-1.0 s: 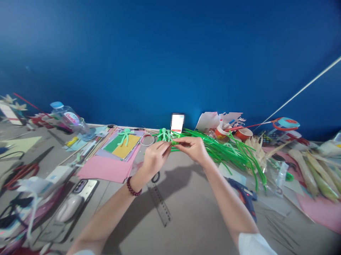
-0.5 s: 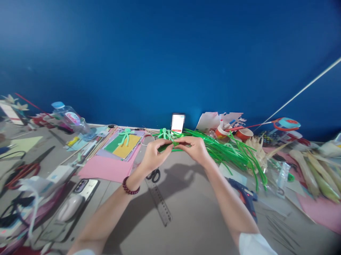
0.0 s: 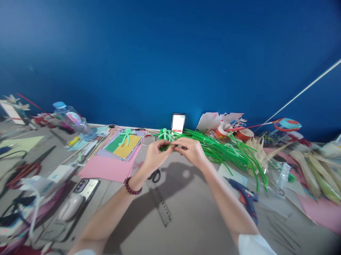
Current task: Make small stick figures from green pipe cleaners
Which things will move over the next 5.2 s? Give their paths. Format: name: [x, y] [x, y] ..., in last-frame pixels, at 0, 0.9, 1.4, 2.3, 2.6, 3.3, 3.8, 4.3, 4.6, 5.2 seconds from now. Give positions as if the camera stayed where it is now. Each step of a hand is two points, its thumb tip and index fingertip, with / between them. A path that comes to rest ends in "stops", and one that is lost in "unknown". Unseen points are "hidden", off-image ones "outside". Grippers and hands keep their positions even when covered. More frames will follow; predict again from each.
left hand: [175, 146]/[174, 148] [174, 147]/[176, 146] [173, 146]/[174, 143] [172, 144]/[172, 137] [171, 144]/[172, 142] [172, 146]/[174, 141] [172, 147]/[176, 135] [174, 146]/[174, 140] [171, 142]/[169, 137] [170, 143]/[172, 138]
right hand: [174, 148]/[170, 145] [177, 145]/[178, 141] [177, 143]/[173, 140] [175, 143]/[174, 141] [175, 144]/[175, 141] [176, 145]/[174, 142] [178, 143]/[176, 139] [177, 142]/[172, 139] [177, 141]/[173, 137] [174, 144]/[175, 142]

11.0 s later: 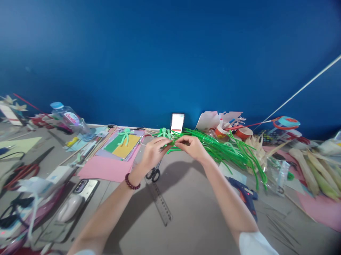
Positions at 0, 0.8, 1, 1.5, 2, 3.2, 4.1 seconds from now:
right hand: [175, 144]/[175, 145] [175, 143]/[176, 144] [175, 143]/[175, 144] [177, 142]/[175, 145] [176, 143]/[174, 140] stops

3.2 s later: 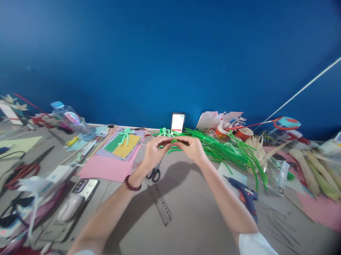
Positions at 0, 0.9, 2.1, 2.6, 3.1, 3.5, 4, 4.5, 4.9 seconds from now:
left hand: [172, 144]/[173, 140] [171, 147]/[175, 146] [169, 145]/[169, 144] [169, 142]/[165, 139] [168, 140]/[166, 139] [171, 144]/[171, 142] [174, 146]/[174, 140] [176, 147]/[172, 139] [173, 145]/[171, 140]

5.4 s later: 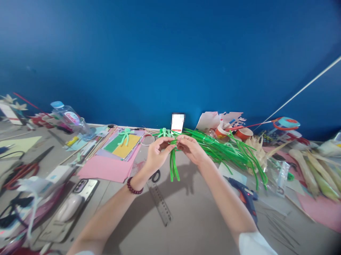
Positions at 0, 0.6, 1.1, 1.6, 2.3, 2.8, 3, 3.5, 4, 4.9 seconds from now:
left hand: [174, 146]/[173, 141] [171, 144]/[171, 140] [171, 143]/[167, 137] [172, 142]/[169, 138] [173, 145]/[172, 139] [172, 141]/[176, 140] [173, 143]/[176, 139] [171, 141]/[173, 140] [172, 142]/[174, 143] [169, 139]/[170, 138]

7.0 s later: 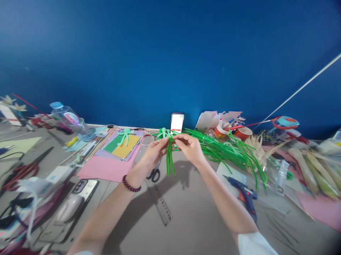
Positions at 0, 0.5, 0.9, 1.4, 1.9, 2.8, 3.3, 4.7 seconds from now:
green pipe cleaner figure with long strands: [170, 146] [169, 146] [167, 146] [172, 144] [165, 136] [168, 136] [160, 137] [167, 159]
black-handled scissors: [155, 172] [155, 172] [155, 172] [155, 172] [155, 172] [155, 170] [169, 170] [173, 180]
left hand: [169, 139]/[172, 141] [171, 140]/[172, 141] [168, 139]/[171, 140] [170, 142]/[171, 139] [162, 135]/[162, 131] [166, 139]/[166, 134] [156, 141]/[154, 135] [164, 165]/[163, 161]
right hand: [175, 140]/[173, 140] [175, 142]/[171, 140] [176, 142]/[171, 141] [178, 141]/[172, 138] [167, 158]/[168, 161] [154, 173]/[161, 173] [169, 166]/[171, 174] [169, 184]/[175, 184]

